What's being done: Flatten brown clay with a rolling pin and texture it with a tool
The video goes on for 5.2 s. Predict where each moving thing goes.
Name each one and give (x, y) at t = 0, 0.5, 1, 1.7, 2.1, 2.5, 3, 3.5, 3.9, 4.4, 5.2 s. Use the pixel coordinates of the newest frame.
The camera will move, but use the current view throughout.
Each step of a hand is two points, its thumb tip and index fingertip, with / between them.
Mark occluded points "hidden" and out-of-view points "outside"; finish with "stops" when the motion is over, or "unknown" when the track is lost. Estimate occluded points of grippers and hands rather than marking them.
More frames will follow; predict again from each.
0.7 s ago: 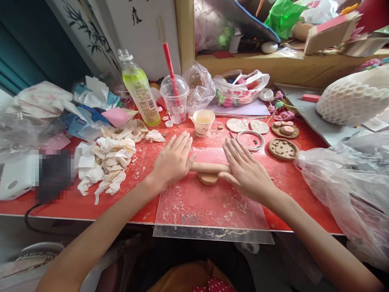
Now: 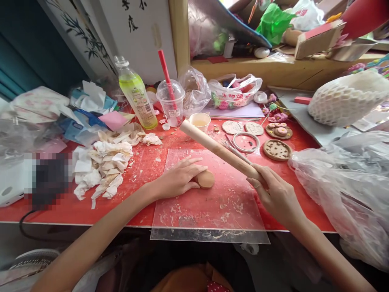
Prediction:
wooden rolling pin: (225, 153) (211, 173) (206, 179) (205, 170) (204, 181) (205, 180) (204, 174) (203, 174) (208, 187) stops
left hand: (200, 184)/(209, 170) (196, 183)/(194, 171) (184, 183)/(185, 161) (182, 166)/(183, 150) (180, 195)/(178, 170) (185, 188)/(185, 165) (181, 175)/(181, 156) (180, 178)/(179, 157) (175, 211)/(175, 183) (175, 208)/(175, 179) (180, 207)/(180, 179)
right hand: (250, 178)/(249, 166) (238, 185)/(234, 174) (224, 200)/(222, 167) (218, 175)/(220, 143) (222, 205)/(221, 166) (224, 209)/(227, 172) (219, 185)/(222, 153) (219, 188)/(222, 156) (227, 231)/(225, 188) (226, 229)/(226, 184) (234, 228)/(231, 185)

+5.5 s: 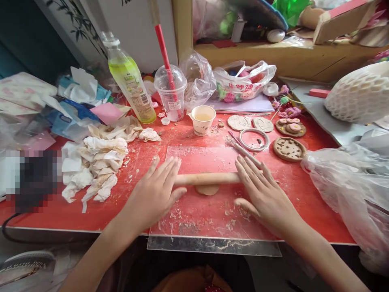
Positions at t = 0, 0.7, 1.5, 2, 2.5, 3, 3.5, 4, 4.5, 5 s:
wooden rolling pin: (210, 178) (210, 187) (206, 195) (207, 175) (208, 171) (210, 186) (207, 176) (207, 173) (209, 188) (209, 186)
left hand: (183, 189)/(180, 163) (178, 206)/(179, 176) (176, 235)/(175, 199) (179, 182)/(178, 158) (182, 166)/(182, 146) (172, 211)/(176, 183) (174, 186)/(173, 162) (174, 180)/(173, 156) (167, 221)/(170, 189) (162, 186)/(172, 172)
right hand: (232, 200)/(237, 163) (238, 225)/(240, 183) (249, 260)/(243, 203) (231, 195)/(237, 159) (233, 188)/(238, 156) (245, 238)/(244, 191) (237, 206)/(239, 168) (237, 198)/(238, 162) (260, 252)/(257, 196) (257, 197)/(249, 179)

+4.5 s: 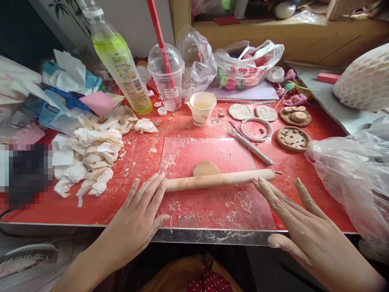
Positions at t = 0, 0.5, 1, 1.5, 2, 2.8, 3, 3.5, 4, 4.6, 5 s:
wooden rolling pin: (210, 180) (209, 178) (202, 169) (206, 178) (205, 189) (203, 154) (203, 159) (204, 185) (202, 161) (201, 157) (198, 155)
left hand: (166, 214)/(168, 182) (159, 178)/(169, 163) (183, 165)/(183, 141) (206, 174)/(203, 151) (205, 202)/(205, 172) (201, 137)/(202, 129) (204, 148)/(200, 126) (204, 197)/(205, 169) (201, 159)/(198, 143) (201, 153)/(210, 135) (195, 163)/(183, 169)
right hand: (263, 244)/(261, 187) (260, 188)/(252, 170) (218, 155)/(223, 130) (226, 170)/(219, 148) (269, 180)/(239, 157) (211, 137)/(206, 122) (211, 143)/(220, 120) (218, 189)/(221, 159) (211, 149)/(217, 128) (206, 144)/(211, 122) (207, 160)/(203, 151)

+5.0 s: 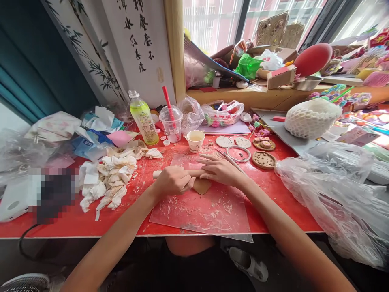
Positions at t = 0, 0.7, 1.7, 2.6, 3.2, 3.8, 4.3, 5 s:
wooden rolling pin: (194, 173) (204, 162) (201, 163) stops
lump of brown clay: (201, 186) (202, 185) (201, 188) (198, 191) (195, 177) (202, 166) (200, 167) (195, 180)
left hand: (193, 178)/(184, 184) (206, 197)/(207, 169) (207, 172)/(212, 179) (212, 173)/(210, 193) (202, 164)/(203, 171) (201, 165)/(205, 160) (200, 170)/(197, 161) (191, 164)/(189, 175)
right hand: (202, 178)/(199, 171) (205, 159)/(193, 159) (204, 158)/(190, 165) (214, 150)/(194, 161) (190, 181)/(180, 176) (195, 175)/(196, 178) (197, 174)/(190, 164) (201, 161)/(189, 187)

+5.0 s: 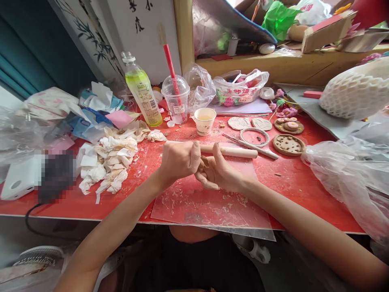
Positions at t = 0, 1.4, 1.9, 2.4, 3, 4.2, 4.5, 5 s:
lump of brown clay: (202, 165) hidden hidden hidden hidden (177, 146) (173, 147) (169, 143)
left hand: (198, 145)/(195, 159) (216, 162)/(202, 162) (203, 150)/(203, 157) (210, 157)/(205, 167) (211, 163)/(216, 153) (189, 132)/(188, 136) (179, 125)/(176, 148) (174, 124)/(175, 137)
right hand: (211, 142)/(195, 173) (201, 170)/(204, 171) (197, 175)/(197, 176) unknown

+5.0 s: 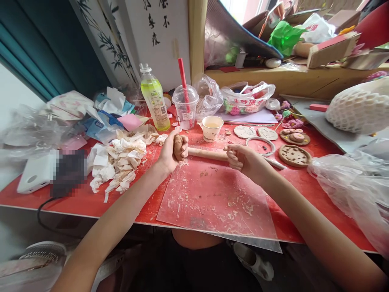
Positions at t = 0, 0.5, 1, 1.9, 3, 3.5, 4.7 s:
lump of brown clay: (178, 147) (179, 150) (176, 145) (210, 111) (214, 112) (214, 118) (215, 159)
left hand: (184, 129)/(185, 142) (192, 134)/(185, 144) (185, 128)/(185, 134) (212, 108)/(215, 99) (216, 116)/(217, 112) (217, 112)/(218, 108) (218, 157)/(218, 162)
right hand: (229, 147)/(231, 152) (246, 134)/(248, 143) (232, 144)/(231, 149) (232, 144)/(230, 150) stops

